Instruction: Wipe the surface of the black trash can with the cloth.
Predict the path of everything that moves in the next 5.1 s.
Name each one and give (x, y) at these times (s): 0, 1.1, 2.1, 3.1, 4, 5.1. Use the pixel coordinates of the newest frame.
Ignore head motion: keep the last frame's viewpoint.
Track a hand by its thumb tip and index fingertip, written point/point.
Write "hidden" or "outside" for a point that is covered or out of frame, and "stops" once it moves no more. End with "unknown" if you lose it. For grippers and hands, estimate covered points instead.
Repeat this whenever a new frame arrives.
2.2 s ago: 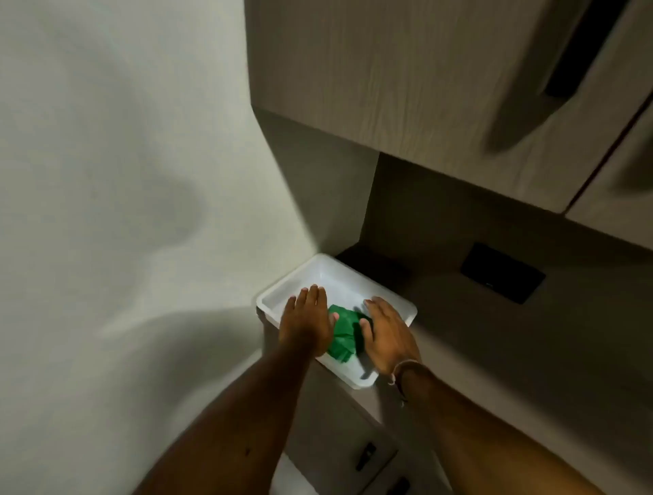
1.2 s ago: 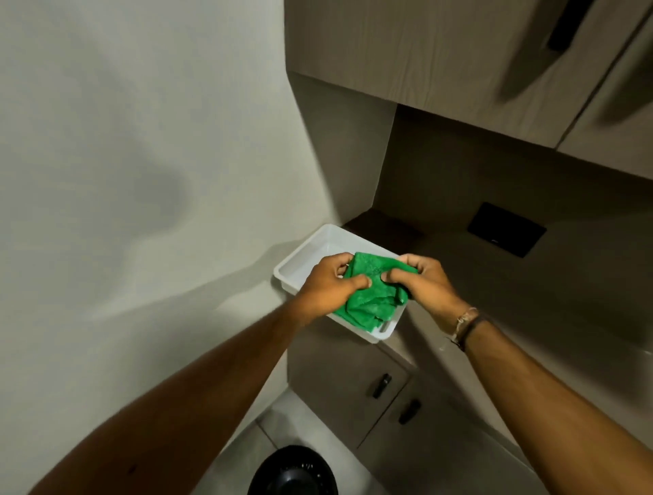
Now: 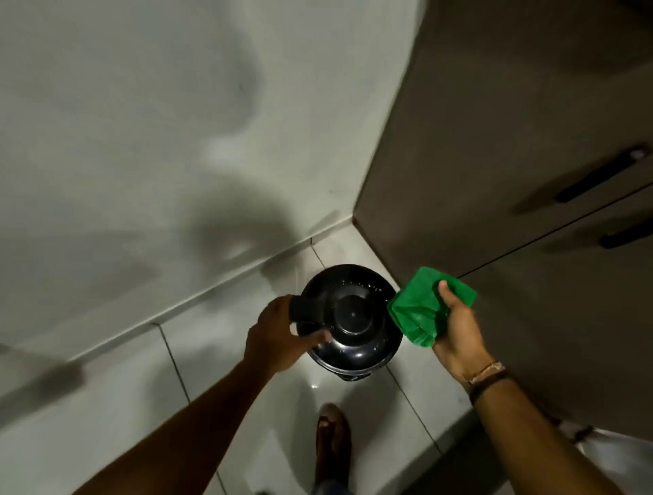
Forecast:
green cloth: (426, 305) (312, 290) (321, 333) (321, 290) (329, 327) (364, 333)
left hand: (333, 332)/(295, 296) (346, 368)/(289, 304) (331, 352)/(291, 307) (339, 369)/(291, 306) (341, 367)/(295, 307) (346, 370)/(300, 306)
right hand: (438, 286)/(422, 283) (297, 312)/(294, 292) (308, 359)/(296, 334) (313, 298)/(308, 280) (321, 357)/(311, 327) (343, 346)/(343, 317)

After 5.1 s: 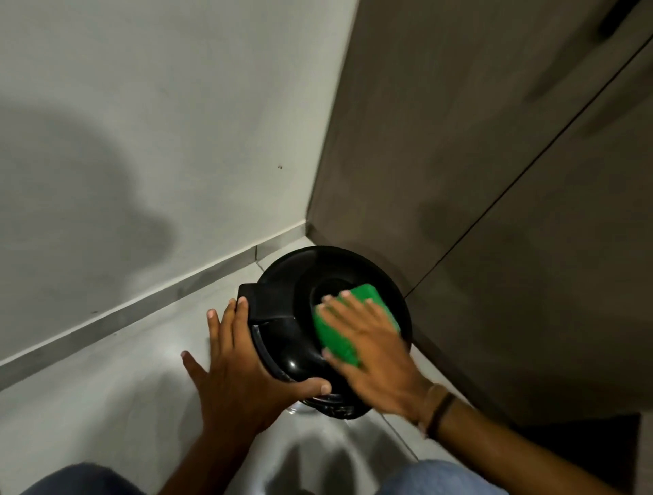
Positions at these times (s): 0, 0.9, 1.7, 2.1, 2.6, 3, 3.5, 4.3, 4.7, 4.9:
green cloth: (353, 322) (365, 343) (281, 274) (392, 304) (308, 324) (293, 335) (344, 364) (405, 334) (350, 249) (296, 261)
right hand: (323, 349)/(317, 303) (341, 366)/(339, 317) (263, 285)/(261, 261) (382, 303)/(386, 278) (279, 350)/(278, 304) (278, 380)/(259, 339) (340, 394)/(308, 365) (396, 349)/(388, 309) (337, 246)/(332, 235) (279, 271)/(275, 252)

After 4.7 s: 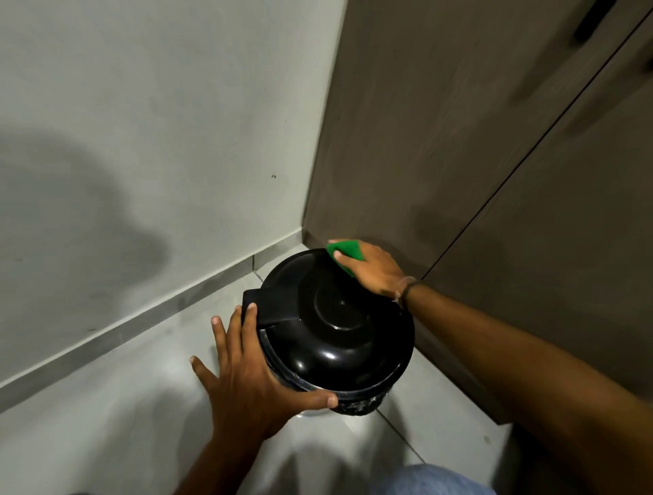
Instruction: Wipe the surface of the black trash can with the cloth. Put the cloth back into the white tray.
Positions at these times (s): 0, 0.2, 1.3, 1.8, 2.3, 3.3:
green cloth: (347, 254) (294, 269) (390, 307) (299, 298) outside outside
left hand: (343, 403)/(253, 303) (343, 400)/(251, 303) (345, 395)/(255, 304) (351, 352)/(239, 292) outside outside
right hand: (334, 252)/(328, 241) (278, 280)/(273, 261) (378, 311)/(376, 281) (280, 316)/(267, 292) outside outside

